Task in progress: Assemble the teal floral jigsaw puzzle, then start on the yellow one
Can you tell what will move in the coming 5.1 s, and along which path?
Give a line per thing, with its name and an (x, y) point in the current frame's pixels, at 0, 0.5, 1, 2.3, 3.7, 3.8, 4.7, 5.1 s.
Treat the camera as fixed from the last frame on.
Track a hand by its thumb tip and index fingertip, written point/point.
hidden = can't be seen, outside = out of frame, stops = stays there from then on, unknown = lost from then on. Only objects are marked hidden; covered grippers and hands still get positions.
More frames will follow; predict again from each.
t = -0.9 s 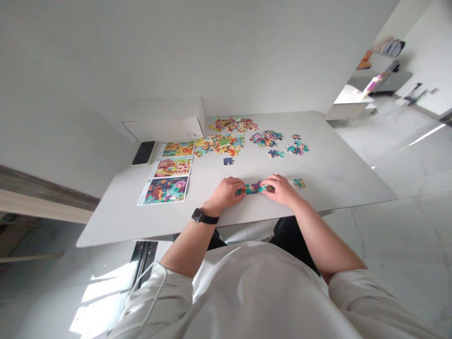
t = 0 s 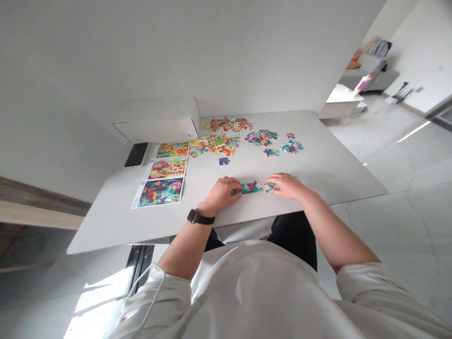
left hand: (240, 193)/(242, 192) (240, 193)/(243, 191) (224, 183)/(227, 171) (219, 164)/(219, 162) (220, 165)/(219, 170) stops
right hand: (271, 191)/(263, 186) (267, 189)/(261, 187) (266, 188)/(261, 188) (280, 162)/(275, 159) (298, 146)/(299, 144) (292, 151)/(292, 149) (272, 159)/(268, 156) (271, 159)/(267, 154)

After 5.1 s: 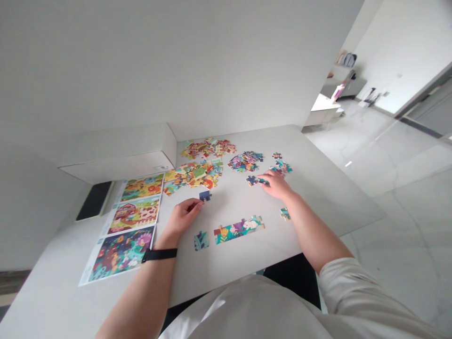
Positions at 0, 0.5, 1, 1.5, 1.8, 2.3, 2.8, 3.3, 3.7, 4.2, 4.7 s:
pink floral puzzle piece: hidden hidden hidden hidden hidden hidden (287, 174) (286, 182) (283, 178) (279, 178) (281, 193)
right hand: (261, 185)/(256, 179) (267, 178)/(263, 176) (289, 178)/(290, 175) (281, 183)/(279, 177) (283, 188)/(280, 182) (289, 173)/(288, 170) (283, 173)/(284, 167) (283, 187)/(281, 183) (277, 179)/(278, 172) (274, 178)/(274, 173) (276, 188)/(276, 188)

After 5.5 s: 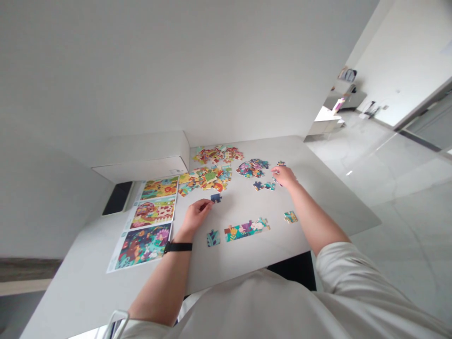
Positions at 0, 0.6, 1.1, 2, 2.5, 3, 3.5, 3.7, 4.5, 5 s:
purple and green puzzle edge piece: hidden hidden hidden hidden (291, 193) (290, 194) (290, 199) (293, 203) (279, 207) (279, 208)
left hand: (211, 205)/(212, 206) (212, 205)/(213, 206) (213, 205)/(214, 207) (213, 205)/(214, 206) (212, 204)/(212, 205) (232, 212)/(233, 208) (292, 237)/(292, 221) (291, 237)/(290, 222) (284, 236)/(283, 224) (285, 236)/(283, 222)
right hand: (274, 174)/(270, 173) (242, 169)/(239, 164) (266, 168)/(264, 168) (263, 181)/(266, 180) (292, 188)/(295, 188) (291, 189)/(290, 188) (291, 196)/(290, 192) (293, 202)/(291, 196) (280, 205)/(275, 204) (285, 214)/(279, 210)

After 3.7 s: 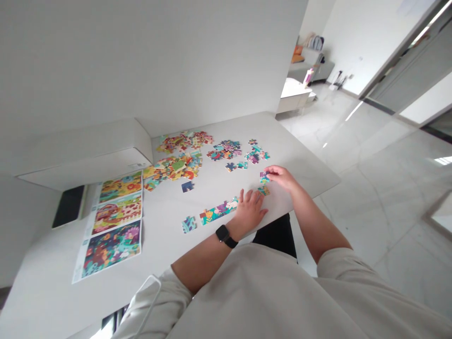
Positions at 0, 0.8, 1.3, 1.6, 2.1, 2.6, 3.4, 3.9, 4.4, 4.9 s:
purple and green puzzle edge piece: (265, 178) (252, 184) (252, 185) (252, 184) stops
yellow-green puzzle corner piece: (263, 191) (257, 193) (256, 193) (258, 193) (254, 192) stops
left hand: (266, 210)/(264, 197) (259, 210)/(257, 199) (260, 210)/(258, 198) (258, 209)/(257, 198) (217, 193)/(217, 183) (172, 196)/(175, 195) stops
right hand: (265, 177)/(263, 173) (254, 183)/(249, 182) (259, 190)/(253, 187) (262, 196)/(253, 191) (258, 195)/(250, 187) (255, 168)/(254, 171) (238, 159)/(236, 157) (223, 156)/(220, 152) (237, 160)/(233, 159) (231, 153)/(228, 150)

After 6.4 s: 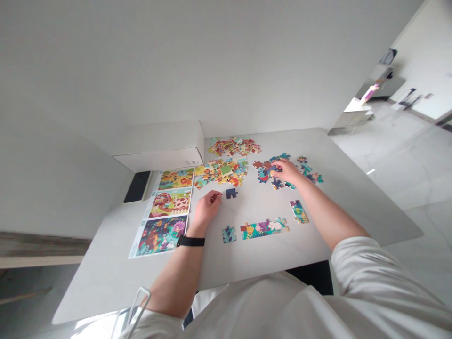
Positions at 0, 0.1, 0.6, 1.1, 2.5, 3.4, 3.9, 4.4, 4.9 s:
navy puzzle piece with red flower: (275, 169) (276, 171) (291, 168) hidden (300, 189) (297, 185) (303, 182) (266, 183) (254, 195)
left hand: (219, 197)/(221, 197) (219, 197)/(221, 197) (219, 197)/(221, 196) (219, 197)/(220, 196) (219, 200)/(220, 197) (220, 201)/(221, 198) (220, 201)/(221, 198) (220, 201)/(222, 198) (233, 200)/(232, 197)
right hand: (272, 173)/(270, 166) (273, 172)/(273, 168) (290, 168)/(290, 165) (292, 170)/(287, 166) (298, 185)/(299, 182) (299, 182)/(295, 180) (300, 184)/(301, 178) (268, 185)/(268, 180) (258, 196)/(257, 194)

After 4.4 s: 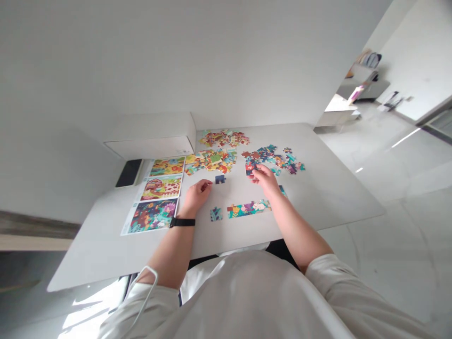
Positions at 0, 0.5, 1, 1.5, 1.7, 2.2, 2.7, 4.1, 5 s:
navy puzzle piece with red flower: (251, 169) (240, 180) (213, 183) (214, 193) stops
left hand: (209, 187)/(211, 185) (220, 185)/(220, 183) (212, 184)/(210, 181) (211, 191)/(210, 187) (211, 196)/(212, 190) (212, 197)/(213, 192) (214, 190)/(214, 183) (210, 188)/(214, 185) (211, 188)/(212, 183)
right hand: (252, 170)/(253, 167) (242, 181)/(243, 181) (237, 188)/(236, 183) (238, 187)/(231, 187) (232, 185)/(223, 184) (224, 184)/(213, 182) (225, 177)/(224, 175) (212, 160)/(210, 157) (281, 172)/(278, 170)

